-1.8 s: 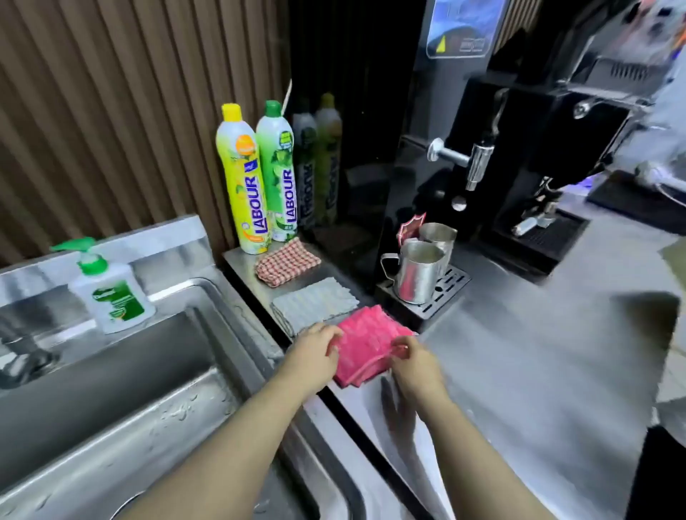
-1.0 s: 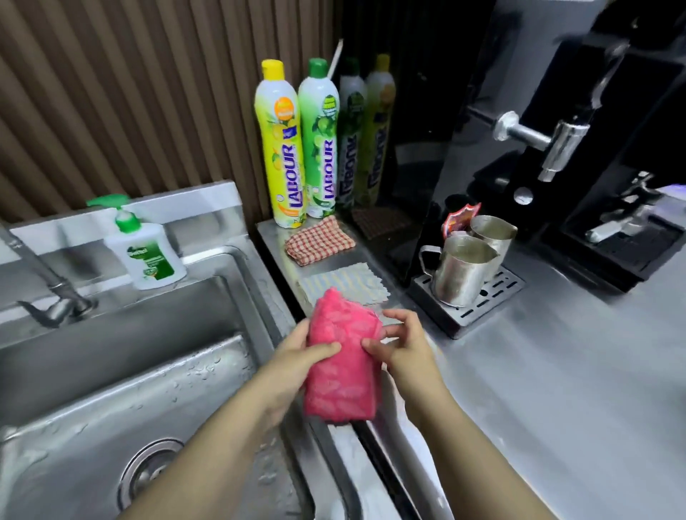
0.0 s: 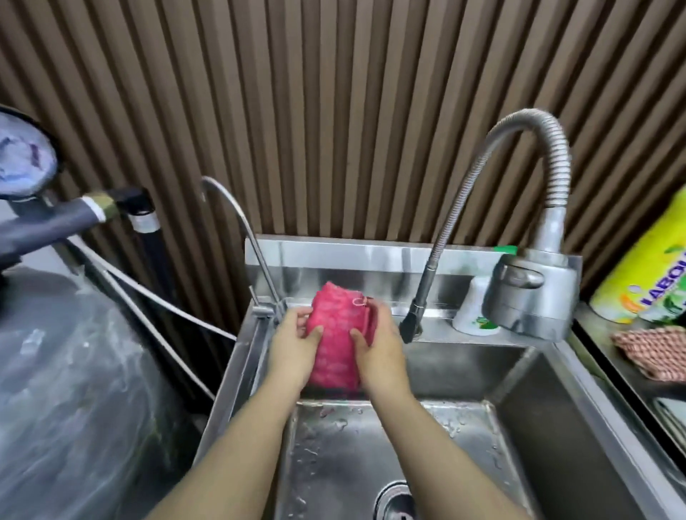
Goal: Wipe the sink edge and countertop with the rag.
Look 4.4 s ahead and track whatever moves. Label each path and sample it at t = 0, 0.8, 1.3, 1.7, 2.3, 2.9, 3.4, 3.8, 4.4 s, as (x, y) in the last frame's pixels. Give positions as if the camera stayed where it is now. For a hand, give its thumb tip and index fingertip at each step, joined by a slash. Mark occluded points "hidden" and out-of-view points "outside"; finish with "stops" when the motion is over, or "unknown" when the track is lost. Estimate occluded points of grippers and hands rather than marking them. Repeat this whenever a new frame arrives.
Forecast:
pink rag: (338, 336) (371, 322) (371, 323) (375, 327) (376, 322) (333, 326) (353, 322) (322, 320) (331, 328)
left hand: (320, 326)/(319, 314) (258, 348)/(255, 333) (263, 375)/(262, 348) (265, 377)/(264, 350) (268, 381)/(270, 351) (267, 377)/(269, 353) stops
right hand: (355, 325)/(360, 299) (357, 329)/(371, 306) (347, 327)/(365, 306) (346, 333)/(368, 312) (346, 325)/(370, 308) (315, 330)/(315, 306) (330, 327)/(347, 300) (293, 334)/(301, 301) (324, 349)/(307, 327)

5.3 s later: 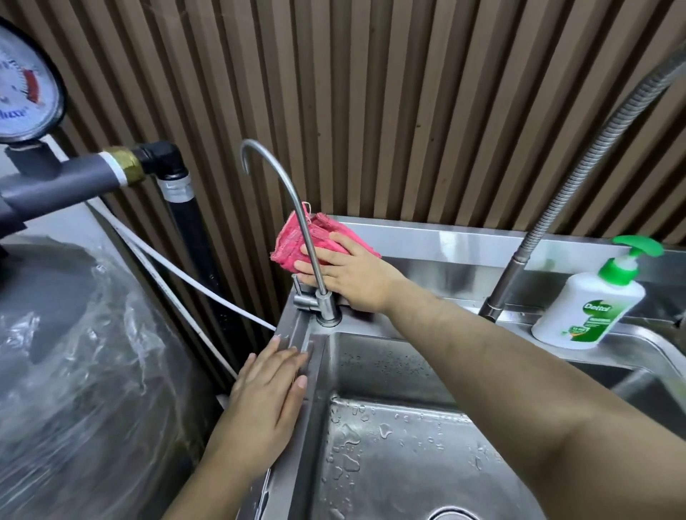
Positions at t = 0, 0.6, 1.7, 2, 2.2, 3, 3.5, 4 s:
pink rag: (318, 244) (346, 265) (470, 288) (510, 295) (491, 294) (428, 316) (432, 331) (374, 320)
left hand: (300, 376)/(310, 350) (297, 375)/(308, 356) (303, 376)/(312, 363) stops
right hand: (341, 279)/(305, 271) (359, 298)/(323, 289) unknown

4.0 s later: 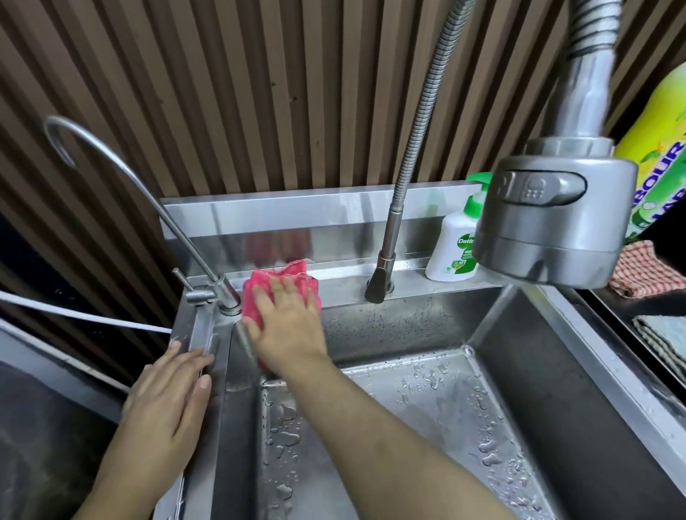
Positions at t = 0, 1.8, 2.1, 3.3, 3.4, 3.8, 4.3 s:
pink rag: (279, 297) (194, 380) (200, 350) (169, 519) outside (187, 436) (175, 508)
left hand: (204, 375)/(216, 358) outside/(171, 505) outside/(176, 508) unknown
right hand: (249, 313)/(259, 280) (195, 397)/(152, 379) (205, 359)/(160, 347) outside outside (187, 462)/(125, 440) outside/(108, 516)

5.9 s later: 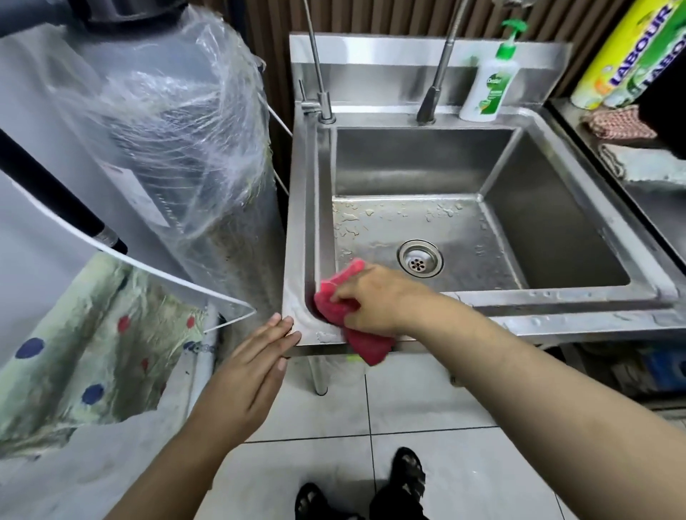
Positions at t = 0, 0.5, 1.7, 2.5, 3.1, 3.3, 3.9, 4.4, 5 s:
pink rag: (354, 311) (306, 305) (375, 321) (533, 311) (439, 312) (388, 315) (315, 324) (313, 290) (463, 307)
left hand: (286, 356)/(302, 333) (270, 371)/(284, 340) (303, 335)/(308, 303) (331, 328)/(333, 304) (299, 242)/(311, 230) (299, 237)/(316, 228) (308, 217)/(326, 211) (309, 217)/(326, 211) (315, 334)/(339, 316)
right hand: (340, 313)/(328, 301) (283, 305)/(280, 279) (358, 322)/(362, 302) (513, 306)/(512, 291) (417, 315)/(420, 296) (359, 318)/(366, 297) (285, 329)/(304, 295) (289, 286)/(311, 273) (438, 298)/(451, 282)

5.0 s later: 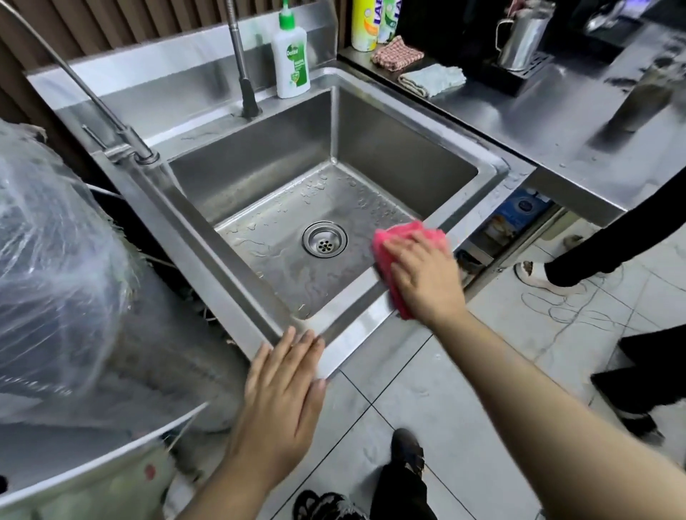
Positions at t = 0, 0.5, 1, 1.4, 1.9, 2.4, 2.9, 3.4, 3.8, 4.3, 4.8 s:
pink rag: (407, 259) (477, 203) (499, 180) (484, 201) (489, 196) (505, 151) (476, 146) (504, 162) (436, 126) (409, 107) (398, 98)
left hand: (319, 373)/(320, 340) (327, 361)/(328, 340) (449, 244)/(441, 238) (476, 217)/(449, 226) (479, 231)/(455, 224) (513, 192)/(499, 194) (515, 186)/(499, 187) (513, 190)/(489, 184) (517, 185)/(493, 183) (495, 158)/(481, 145) (476, 159)/(470, 141)
right hand: (388, 265)/(382, 246) (467, 203)/(457, 196) (491, 185)/(475, 175) (479, 207)/(459, 201) (482, 205)/(462, 197) (502, 155)/(482, 143) (474, 150)/(452, 146) (509, 167)/(483, 166) (432, 124)/(413, 112) (411, 111)/(393, 99) (401, 106)/(383, 93)

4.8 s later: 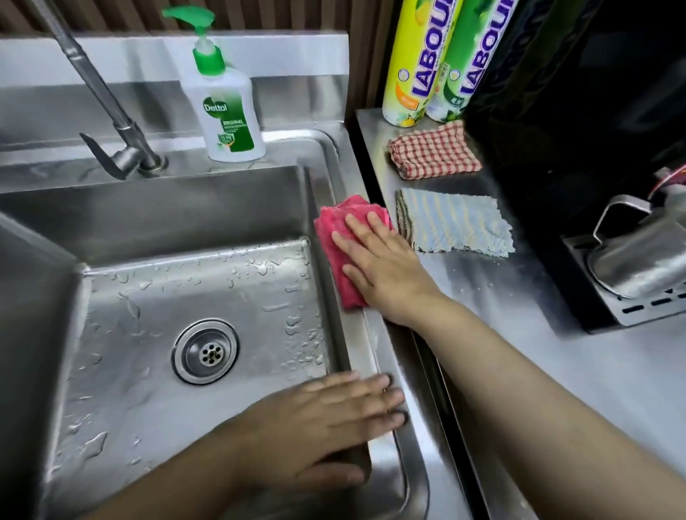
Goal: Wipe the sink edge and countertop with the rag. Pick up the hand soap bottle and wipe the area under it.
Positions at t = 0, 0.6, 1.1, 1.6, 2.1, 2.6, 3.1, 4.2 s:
pink rag: (353, 241) (344, 221) (336, 192) (330, 160) (325, 142) (320, 143) (240, 143) (271, 155)
white hand soap bottle with green pump: (224, 107) (224, 107) (224, 107) (224, 107) (224, 107) (222, 107) (137, 141) (88, 211)
left hand: (367, 464)/(400, 403) (361, 367)/(390, 330) (351, 320)/(380, 285) (341, 275)/(370, 248) (290, 191)/(308, 173) (238, 99)/(189, 66) (166, 141)/(117, 112) (117, 211)/(56, 182)
right hand: (344, 258)/(335, 222) (336, 233)/(329, 199) (330, 208)/(324, 175) (324, 170)/(319, 144) (317, 156)/(317, 122) (309, 165)/(317, 127) (219, 164)/(221, 126) (253, 168)/(258, 141)

